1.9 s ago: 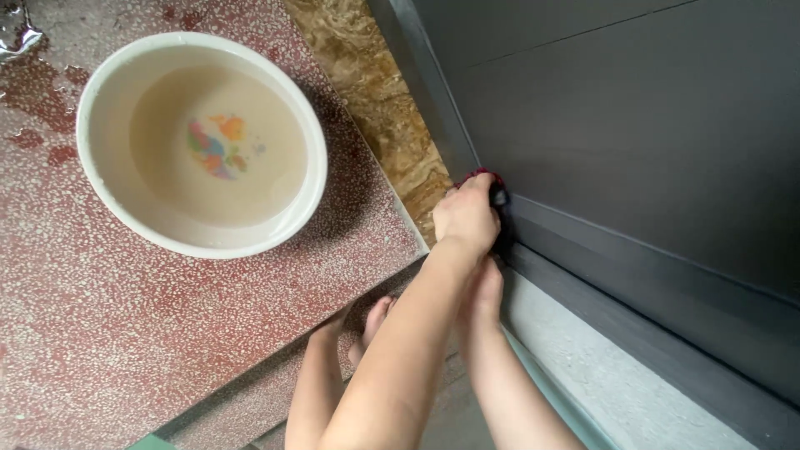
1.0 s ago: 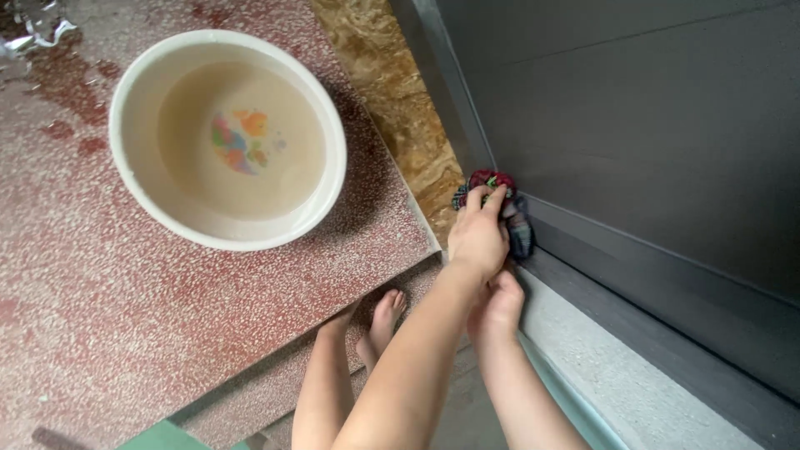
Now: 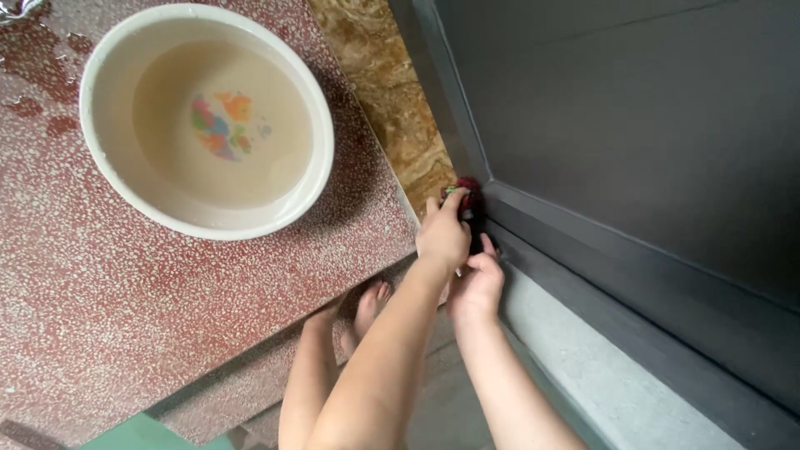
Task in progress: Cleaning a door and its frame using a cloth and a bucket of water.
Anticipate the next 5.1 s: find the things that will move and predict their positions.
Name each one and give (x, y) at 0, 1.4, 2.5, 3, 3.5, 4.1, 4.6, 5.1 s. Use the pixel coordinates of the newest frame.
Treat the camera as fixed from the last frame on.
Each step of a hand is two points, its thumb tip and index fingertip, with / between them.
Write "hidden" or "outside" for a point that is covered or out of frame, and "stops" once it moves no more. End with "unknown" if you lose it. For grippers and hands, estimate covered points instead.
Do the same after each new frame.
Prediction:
red, green and black patterned cloth: (468, 198) (464, 175) (457, 201) (459, 204) (517, 206) (799, 416) hidden outside
left hand: (460, 227)/(464, 190) (472, 216)/(467, 163) (456, 214)/(463, 183) (459, 220)/(460, 198) (532, 247)/(530, 199) outside unknown
right hand: (471, 260)/(479, 228) (468, 250)/(467, 225) (465, 237)/(455, 218) (470, 237)/(460, 220) (499, 270)/(495, 246) (622, 388)/(577, 311) outside unknown

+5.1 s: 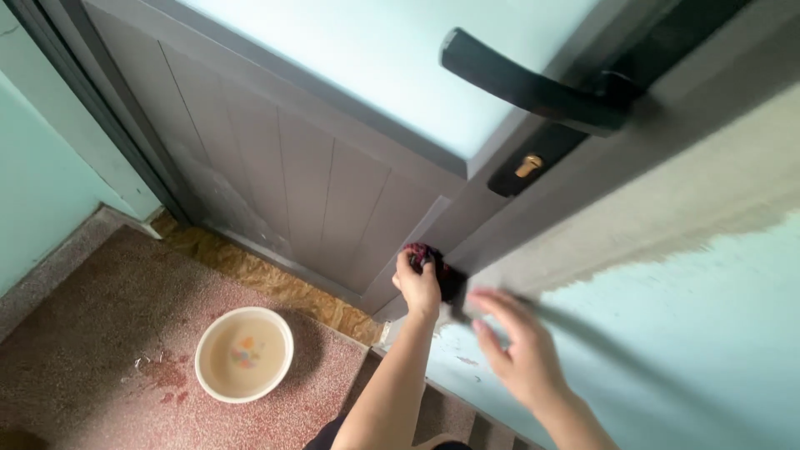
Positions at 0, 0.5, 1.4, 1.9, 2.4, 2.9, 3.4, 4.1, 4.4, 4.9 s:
red, green and black patterned cloth: (429, 262) (453, 223) (682, 135) (577, 175) (502, 240) (612, 189) (497, 267) (452, 280) (469, 283) (423, 299)
left hand: (432, 264)/(416, 249) (449, 230)/(437, 208) (649, 184)/(683, 135) (567, 202)/(587, 166) (505, 257)/(507, 227) (598, 219)/(626, 187) (492, 283)/(500, 260) (451, 280)/(452, 269) (467, 290)/(472, 271) (419, 299)/(422, 289)
right hand: (473, 324)/(467, 293) (547, 264)/(534, 249) (626, 258)/(615, 240) (633, 260)/(619, 238) (635, 257)/(615, 239) (625, 267)/(603, 250) (607, 272)/(584, 258) (452, 325)/(443, 311) (439, 337)/(442, 322) (402, 355)/(406, 332)

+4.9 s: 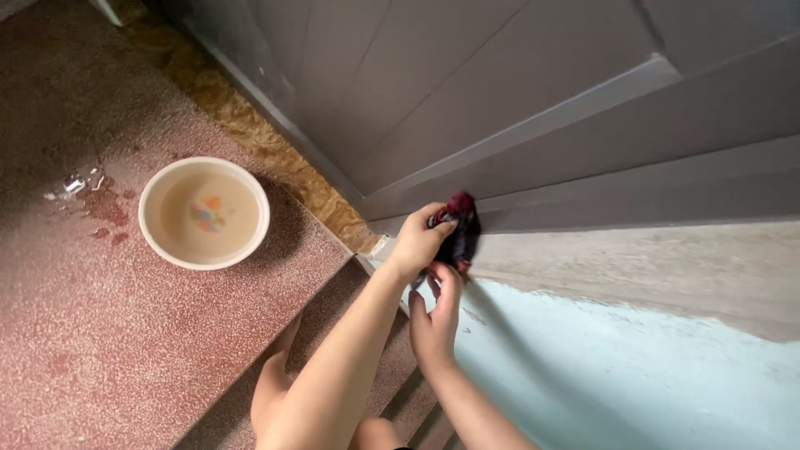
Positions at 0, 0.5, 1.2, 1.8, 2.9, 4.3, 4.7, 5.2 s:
red, green and black patterned cloth: (458, 228) (480, 230) (451, 232) (463, 225) (392, 215) (384, 266) (413, 229) (440, 230)
left hand: (453, 227)/(459, 213) (476, 242)/(477, 203) (445, 241)/(449, 209) (448, 238)/(458, 208) (399, 224)/(375, 200) (358, 252)/(368, 255) (410, 264)/(399, 211) (428, 250)/(436, 222)
right hand: (413, 295)/(427, 266) (399, 292)/(434, 258) (403, 290)/(412, 273) (390, 293)/(398, 272) (388, 292)/(394, 271) (401, 256)/(400, 243) (425, 255)/(397, 244) (420, 274)/(400, 269)

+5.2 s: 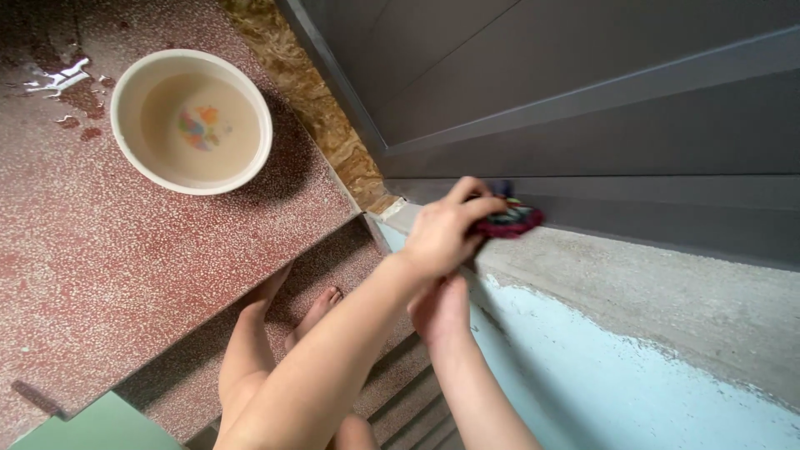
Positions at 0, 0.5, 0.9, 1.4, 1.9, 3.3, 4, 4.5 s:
red, green and black patterned cloth: (505, 217) (540, 234) (491, 206) (661, 254) (508, 192) (457, 220) (360, 200) (487, 194)
left hand: (482, 237)/(503, 207) (532, 246)/(535, 207) (479, 205)/(464, 180) (640, 275)/(663, 241) (489, 200)/(485, 158) (443, 231)/(452, 216) (339, 220)/(373, 223) (361, 220)/(372, 215)
right hand: (449, 254)/(426, 242) (441, 261)/(420, 253) (444, 251)/(423, 239) (433, 243)/(420, 232) (445, 246)/(422, 237) (440, 267)/(425, 258) (377, 214)/(346, 204) (472, 240)/(469, 229)

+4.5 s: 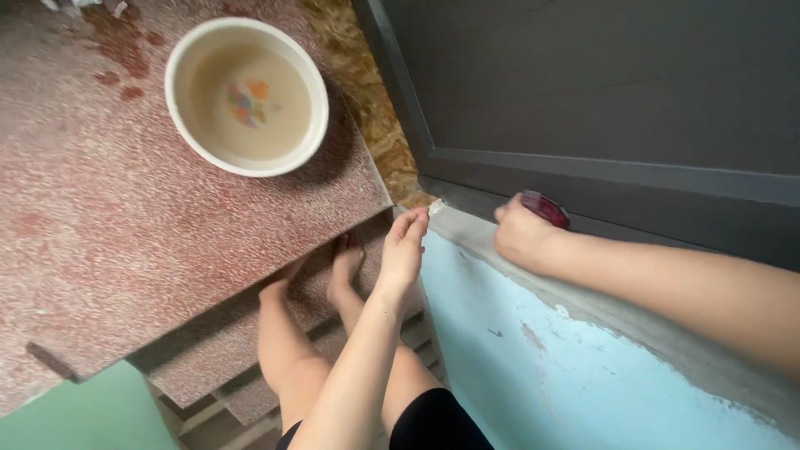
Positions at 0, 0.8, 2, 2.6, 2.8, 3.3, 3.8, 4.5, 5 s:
red, green and black patterned cloth: (542, 210) (528, 195) (502, 183) (474, 166) (382, 201) (494, 184) (450, 192) (462, 210) (440, 204)
left hand: (423, 217)/(429, 212) (423, 232)/(425, 226) (402, 225)/(404, 221) (374, 236)/(378, 235) (368, 219)/(357, 209) (494, 201)/(476, 172) (455, 196)/(446, 192) (470, 221)/(456, 214) (449, 208)/(441, 209)
right hand: (521, 251)/(517, 239) (497, 221)/(498, 218) (477, 213)/(476, 208) (439, 184)/(439, 181) (381, 194)/(385, 184) (464, 264)/(463, 247) (442, 258)/(435, 254) (426, 269)/(415, 264) (426, 269)/(416, 266)

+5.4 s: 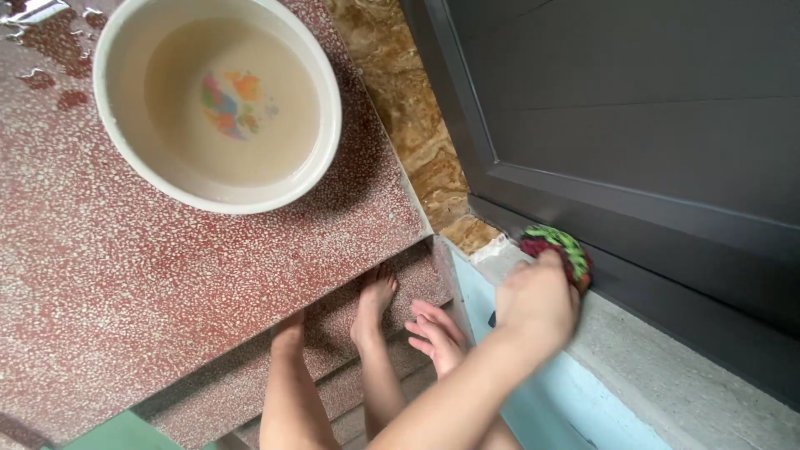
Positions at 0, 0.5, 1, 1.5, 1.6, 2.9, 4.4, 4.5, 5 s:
red, green and black patterned cloth: (555, 254) (472, 211) (646, 315) outside outside hidden hidden hidden hidden
left hand: (570, 284)/(551, 268) (483, 214)/(472, 216) (665, 361)/(628, 343) outside outside unknown
right hand: (422, 319)/(418, 303) (447, 328)/(439, 320) (430, 339)/(424, 314) outside unknown

